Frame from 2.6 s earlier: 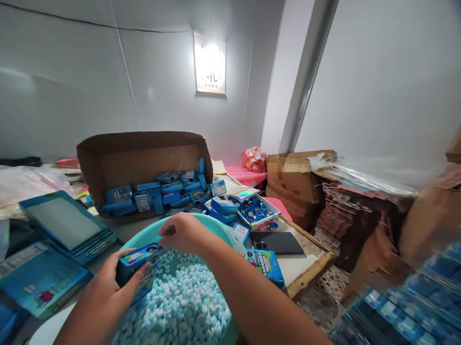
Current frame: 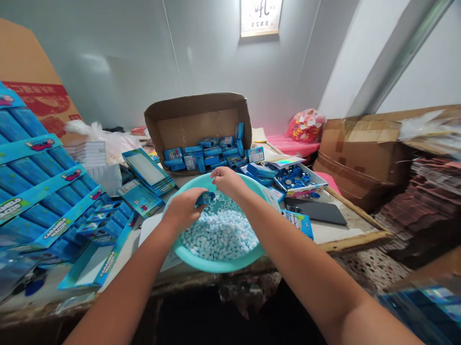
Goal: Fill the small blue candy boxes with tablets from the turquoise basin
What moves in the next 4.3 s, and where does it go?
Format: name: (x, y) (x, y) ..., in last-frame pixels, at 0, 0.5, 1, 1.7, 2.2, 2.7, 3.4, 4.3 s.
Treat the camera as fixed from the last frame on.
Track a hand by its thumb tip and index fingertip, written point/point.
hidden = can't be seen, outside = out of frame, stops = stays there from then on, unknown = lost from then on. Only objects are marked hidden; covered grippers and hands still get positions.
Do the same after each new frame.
small blue candy box: (205, 199) (190, 192) (136, 207) (151, 215) (151, 215) (144, 203) (174, 203) (152, 216)
left hand: (206, 202)/(209, 189) (197, 186)/(179, 169) (137, 204)/(122, 185) (110, 208)/(123, 198) (106, 207)/(119, 201) (152, 208)/(144, 191) (162, 206)/(182, 198) (115, 214)/(127, 199)
right hand: (216, 182)/(210, 179) (210, 181)/(209, 183) (195, 221)/(192, 217) (205, 232)/(201, 231) (205, 234)/(202, 233) (197, 216)/(200, 220) (193, 206)/(200, 209) (199, 238)/(198, 228)

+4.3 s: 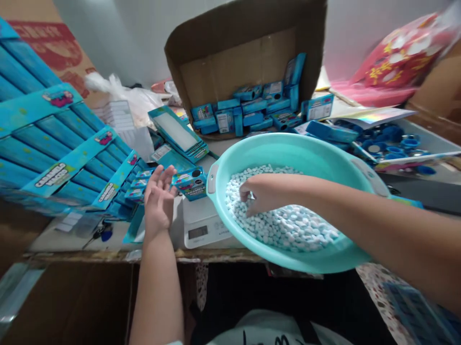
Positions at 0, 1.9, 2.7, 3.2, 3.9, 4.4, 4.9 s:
left hand: (155, 185)/(163, 167) (161, 184)/(163, 172) (164, 184)/(165, 172) (161, 183)/(166, 174) (157, 183)/(167, 175) (158, 183)/(169, 175) (160, 183)/(172, 177)
right hand: (249, 214)/(244, 201) (246, 206)/(244, 204) (195, 173)/(193, 179) unknown

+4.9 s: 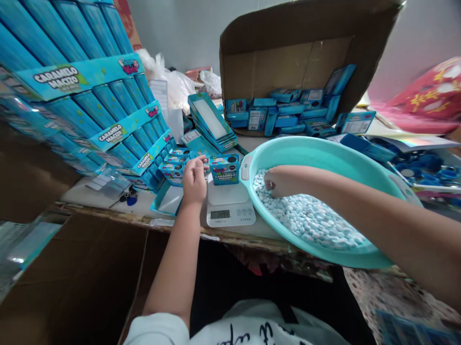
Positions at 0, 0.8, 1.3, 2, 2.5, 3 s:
right hand: (278, 195)/(270, 193) (266, 174)/(265, 174) (232, 158)/(227, 159) (239, 162)/(220, 161) (247, 155)/(233, 157) unknown

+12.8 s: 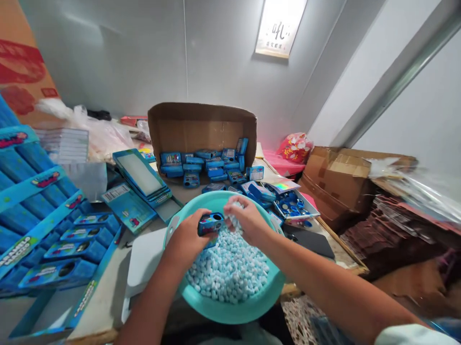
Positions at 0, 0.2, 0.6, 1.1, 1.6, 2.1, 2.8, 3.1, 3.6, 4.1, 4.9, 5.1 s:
handful of blue and white tablets: (233, 217) (220, 211) (213, 214) (228, 220) (223, 234) (219, 245) (214, 211) (214, 209) (215, 214) (215, 216) hidden hidden
left hand: (214, 233)/(211, 214) (210, 235)/(208, 212) (209, 236)/(210, 227) (208, 236)/(213, 221) (204, 233)/(207, 220) (205, 230)/(211, 219) (208, 234)/(212, 220) (211, 232)/(211, 225) (212, 232)/(212, 223) (215, 234)/(210, 220) (214, 225)/(215, 218) (215, 228)/(207, 223)
right hand: (223, 207)/(229, 206) (214, 193)/(221, 195) (210, 196)/(218, 200) (225, 199)/(227, 212) (207, 288)/(201, 239) (214, 256)/(210, 247) (207, 199)/(216, 198) (213, 195)/(216, 201) (212, 197)/(214, 206) (211, 196)/(216, 209) (222, 219)/(215, 224) (222, 218)/(217, 218)

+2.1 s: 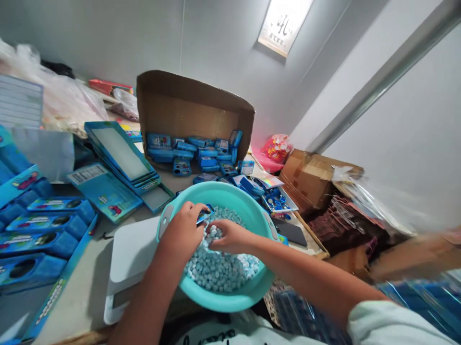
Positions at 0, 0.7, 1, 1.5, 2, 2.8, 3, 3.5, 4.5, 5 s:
small blue candy box: (205, 216) (204, 214) (202, 215) (204, 215) (203, 217) (204, 216) (205, 213) (211, 217) (209, 215) (173, 202)
handful of blue and white tablets: (213, 235) (215, 201) (216, 198) (217, 203) (218, 205) hidden hidden hidden hidden hidden
left hand: (201, 220)/(207, 208) (205, 224)/(209, 210) (208, 222)/(207, 215) (209, 221)/(208, 213) (212, 224)/(207, 209) (213, 215)/(213, 207) (214, 218)/(204, 212) (212, 224)/(214, 203) (210, 222)/(211, 206) (179, 207)/(151, 175)
right hand: (209, 245)/(204, 237) (209, 188)/(217, 187) (216, 183)/(218, 190) (215, 186)/(216, 196) (215, 185)/(218, 198) (219, 209)/(212, 214) (221, 208)/(215, 208) (220, 212)/(219, 211) (222, 210)/(219, 208) (207, 227)/(208, 217)

